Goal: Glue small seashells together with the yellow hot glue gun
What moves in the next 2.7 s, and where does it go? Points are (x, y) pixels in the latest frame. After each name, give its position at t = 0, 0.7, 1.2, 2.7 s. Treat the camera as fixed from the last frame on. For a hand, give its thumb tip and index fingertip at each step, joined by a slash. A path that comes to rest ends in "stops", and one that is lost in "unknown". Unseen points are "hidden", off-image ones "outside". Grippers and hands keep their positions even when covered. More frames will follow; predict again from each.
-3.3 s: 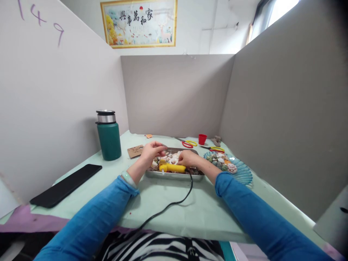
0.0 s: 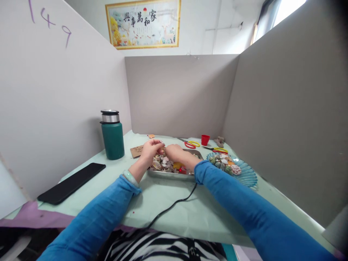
small seashell piece: (163, 146) (169, 148) stops
left hand: (165, 145)/(162, 143) (171, 149)/(169, 148) stops

